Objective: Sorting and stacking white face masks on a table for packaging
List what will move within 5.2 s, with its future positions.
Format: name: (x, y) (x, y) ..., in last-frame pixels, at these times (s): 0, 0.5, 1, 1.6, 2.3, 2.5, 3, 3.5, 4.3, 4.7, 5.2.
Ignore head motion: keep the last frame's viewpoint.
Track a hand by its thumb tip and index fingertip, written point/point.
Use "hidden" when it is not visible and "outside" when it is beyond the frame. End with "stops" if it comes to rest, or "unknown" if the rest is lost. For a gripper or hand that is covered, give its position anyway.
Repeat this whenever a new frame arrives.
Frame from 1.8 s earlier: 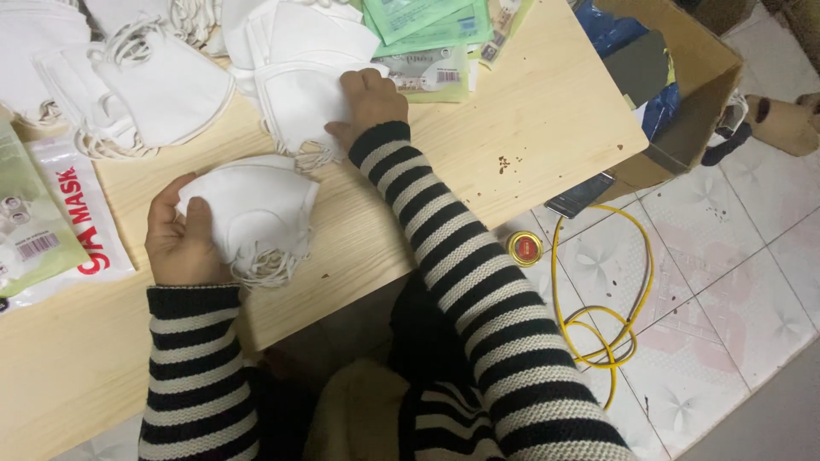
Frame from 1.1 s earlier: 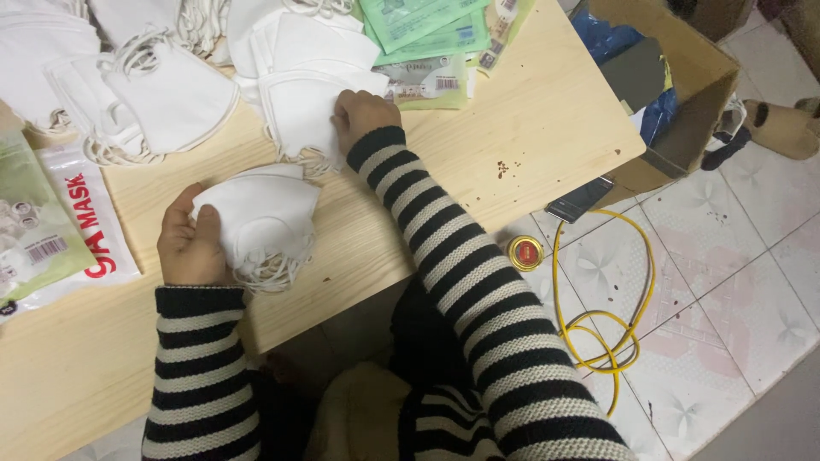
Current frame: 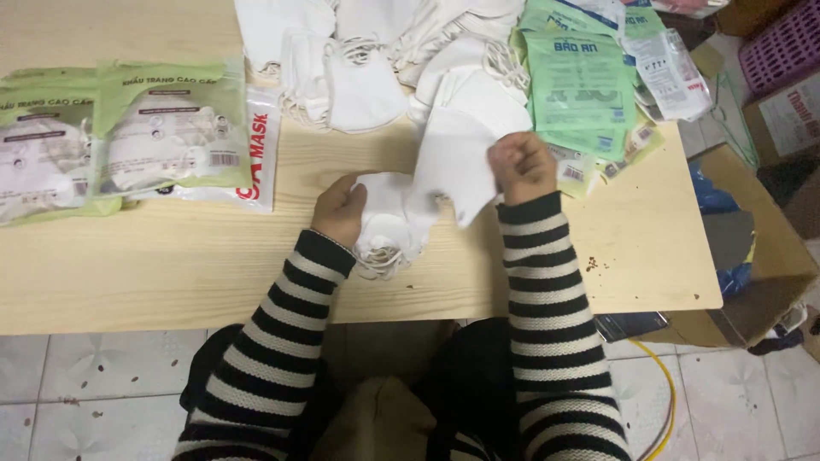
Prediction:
stack of white face masks: (388, 218) (394, 220) (396, 221) (395, 226) (399, 219) (404, 221) (402, 229) (396, 213) (396, 217) (390, 230) (397, 216)
white face mask: (455, 164) (398, 213) hidden hidden hidden hidden hidden hidden hidden hidden hidden
white face mask: hidden (464, 139) (455, 151) (405, 210) hidden hidden hidden hidden hidden hidden hidden
white face mask: hidden hidden hidden hidden (452, 146) (452, 146) (428, 166) (399, 203) hidden hidden hidden
white face mask: hidden hidden hidden hidden hidden hidden hidden (466, 140) (470, 126) (409, 184) (402, 206)
left hand: (370, 182)/(367, 173) (377, 184)/(375, 174) (373, 185)/(374, 173) (371, 168)/(381, 170) (374, 200)/(385, 169) (377, 202)/(386, 189) (355, 162)/(382, 192) (372, 186)/(376, 188) (367, 189)/(374, 182) (361, 179)/(372, 182) (373, 186)/(377, 184)
right hand: (492, 146)/(498, 143) (439, 172)/(445, 163) (479, 166)/(493, 147) (425, 191)/(431, 180) (463, 165)/(482, 153) (476, 169)/(473, 168) (461, 172)/(468, 174) (459, 169)/(449, 162) (485, 153)/(483, 146) (438, 192)/(436, 185) (428, 177)/(423, 169)

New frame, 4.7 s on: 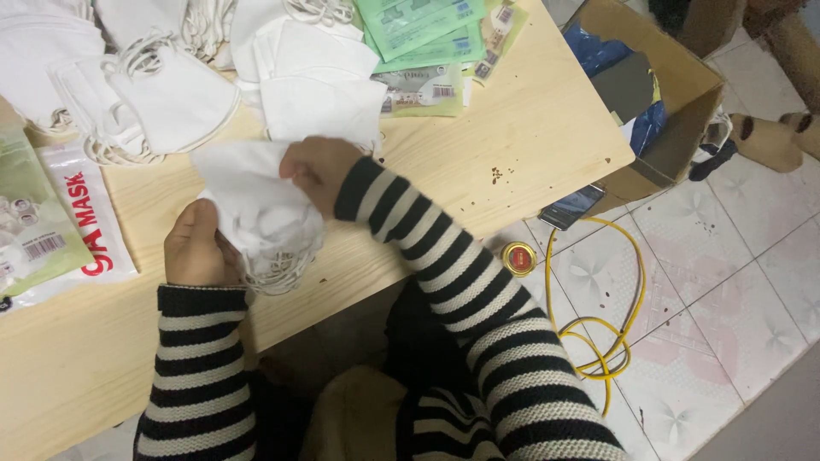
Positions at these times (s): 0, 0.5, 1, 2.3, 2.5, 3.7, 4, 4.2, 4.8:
stack of white face masks: (269, 238) (267, 221) (270, 220) (263, 223) (265, 223) (263, 221) (258, 219) (253, 219) (241, 234)
white face mask: (254, 186) (265, 209) hidden hidden hidden hidden hidden hidden hidden
white face mask: hidden hidden hidden (341, 107) (342, 113) (270, 203) hidden hidden hidden
white face mask: hidden hidden hidden hidden hidden (337, 96) (338, 105) (333, 85) (241, 201)
left hand: (205, 202)/(220, 199) (220, 203)/(227, 199) (226, 203)/(233, 196) (219, 202)/(218, 187) (210, 207)/(192, 177) (220, 201)/(220, 191) (211, 201)/(209, 187) (209, 198)/(216, 183) (207, 193)/(214, 184)
right hand: (295, 177)/(289, 172) (290, 163)/(281, 156) (345, 134)/(345, 127) (347, 142)/(344, 124) (351, 138)/(352, 128) (349, 139)/(349, 113) (348, 130)/(345, 120) (339, 117)/(340, 110) (246, 207)/(246, 192)

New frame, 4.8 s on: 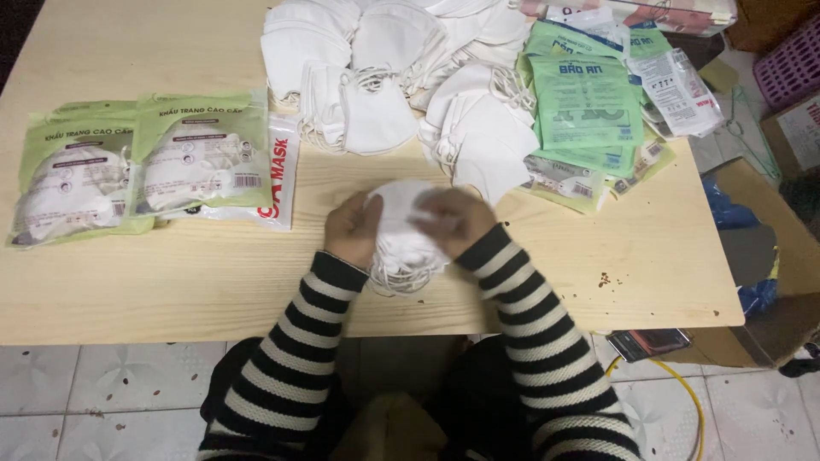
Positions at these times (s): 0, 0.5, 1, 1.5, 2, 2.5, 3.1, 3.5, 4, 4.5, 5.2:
stack of white face masks: (405, 238) (396, 245) (473, 177) (463, 171) stops
stack of white face masks: hidden (337, 171) (384, 198) (402, 226) (404, 225) (398, 234) (382, 218) (393, 240) (407, 233) (406, 232) (390, 230)
white face mask: hidden hidden hidden hidden (477, 166) (429, 222) hidden hidden hidden hidden hidden
white face mask: hidden hidden hidden hidden hidden hidden (487, 171) (411, 229) hidden hidden hidden
white face mask: hidden hidden hidden hidden hidden hidden hidden hidden (477, 173) (476, 174) (424, 214)
left hand: (383, 196)/(388, 191) (296, 159)/(306, 144) (356, 193)/(343, 168) (379, 208)/(384, 189) (374, 212)/(390, 199) (380, 197)/(389, 200) (363, 186)/(372, 201) (378, 193)/(387, 219) (389, 221)/(374, 166) (382, 215)/(381, 171) (381, 194)/(388, 194)
right hand: (411, 220)/(415, 208) (410, 239)/(422, 192) (483, 177)/(520, 135) (484, 179)/(504, 142) (515, 156)/(514, 150) (453, 189)/(457, 182) (532, 158)/(542, 159) (431, 202)/(436, 197) (465, 191)/(504, 148) (461, 192)/(497, 155) (425, 217)/(434, 190)

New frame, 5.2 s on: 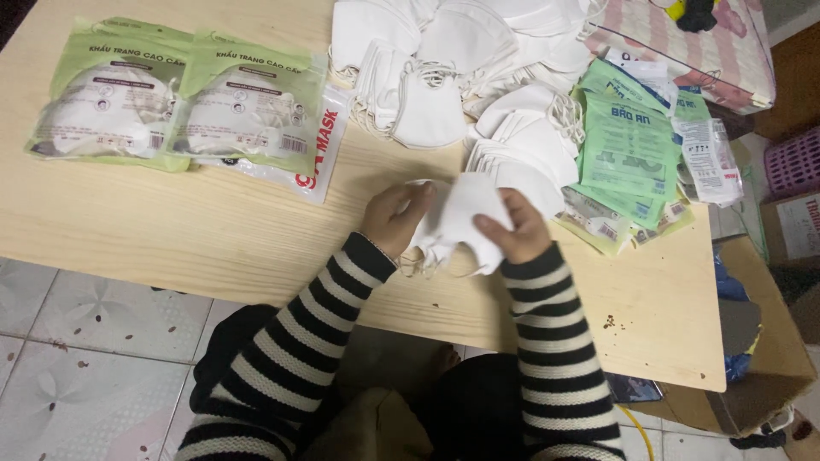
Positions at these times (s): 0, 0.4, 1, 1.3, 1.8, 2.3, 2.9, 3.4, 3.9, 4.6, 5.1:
stack of white face masks: (433, 225) (436, 222) (436, 228) (431, 223) (439, 234) (406, 187) (440, 236) (443, 232) (444, 235) (438, 228) (440, 223)
white face mask: hidden hidden (522, 195) (529, 199) (457, 234) hidden hidden hidden hidden hidden hidden
white face mask: hidden hidden hidden hidden hidden (511, 208) (463, 247) hidden hidden hidden hidden
white face mask: hidden hidden hidden hidden hidden hidden hidden (516, 181) (513, 191) (488, 187) (445, 217)
left hand: (435, 188)/(438, 190) (431, 184)/(431, 194) (432, 196)/(435, 193) (424, 190)/(426, 187) (428, 190)/(436, 199) (408, 170)/(412, 162) (438, 200)/(441, 196) (436, 205)/(431, 192) (425, 207)/(442, 201) (428, 180)/(425, 193) (426, 201)/(430, 201)
right hand: (474, 221)/(486, 196) (478, 201)/(497, 185) (515, 206)/(551, 180) (543, 196)/(559, 192) (459, 221)/(474, 206) (497, 216)/(524, 184) (474, 231)/(480, 226) (502, 192)/(513, 188) (507, 204)/(537, 185) (498, 198)/(501, 191) (514, 192)/(532, 179)

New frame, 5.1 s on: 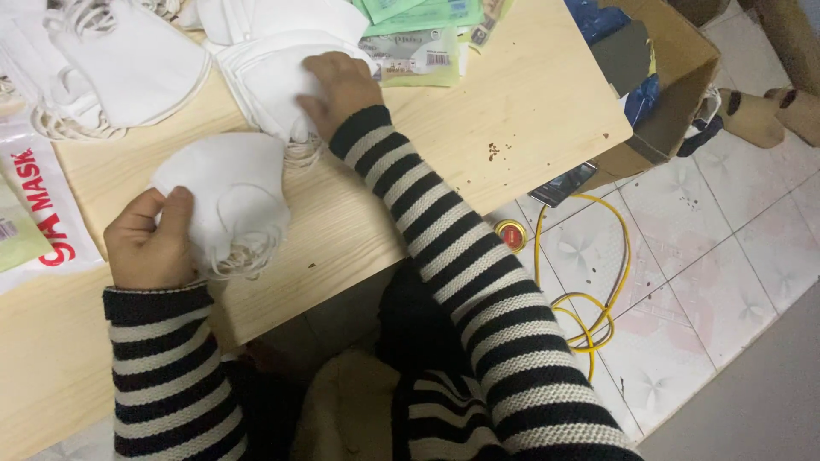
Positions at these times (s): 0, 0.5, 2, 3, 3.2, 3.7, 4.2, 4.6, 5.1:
stack of white face masks: (228, 199) (235, 204) (243, 203) (212, 222) (224, 241) (267, 215) (226, 232) (220, 271) (198, 244)
white face mask: hidden hidden (309, 93) (198, 214) hidden hidden hidden hidden hidden
left hand: (184, 191)/(192, 186) (194, 191)/(204, 204) (196, 186)/(196, 180) (178, 213)/(174, 214) (175, 234)/(157, 202) (228, 211)/(207, 179) (156, 226)/(148, 198) (175, 242)/(171, 219) (78, 220)/(161, 195)
right hand: (298, 96)/(305, 66) (320, 74)/(318, 73) (327, 104)/(328, 97) (193, 240)/(193, 227) unknown

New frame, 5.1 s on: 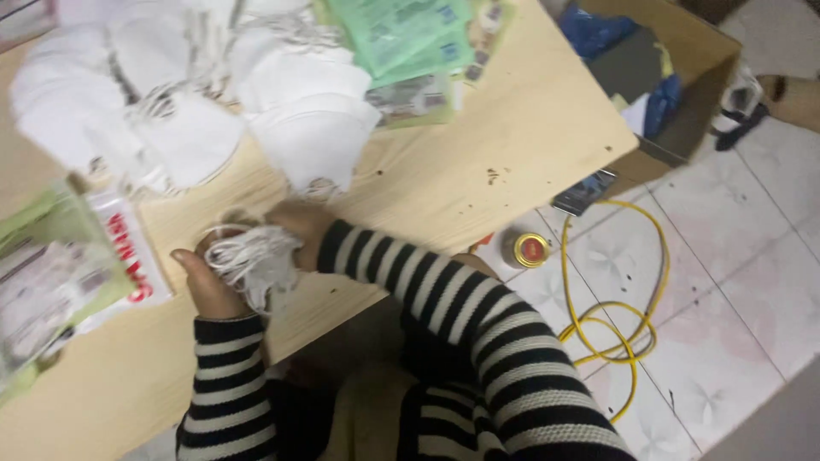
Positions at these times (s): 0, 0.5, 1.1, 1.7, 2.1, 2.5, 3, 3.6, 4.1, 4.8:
stack of white face masks: (256, 262) (262, 248) (261, 258) (279, 265) (264, 258) (265, 286) (271, 284) stops
left hand: (173, 248)/(227, 225) (191, 251)/(250, 212) (197, 238)/(235, 219) (261, 254)/(252, 238) (216, 248)/(199, 222) (199, 240)/(258, 238) (209, 242)/(258, 241) (196, 316)/(245, 312) (205, 345)/(251, 339) (215, 350)/(258, 342)
right hand: (275, 262)/(256, 218) (270, 246)/(265, 228) (271, 255)/(257, 238) (290, 267)/(280, 225) (267, 273)/(268, 242) (280, 276)/(266, 255) (263, 272)/(235, 243) (266, 286)/(248, 272) stops

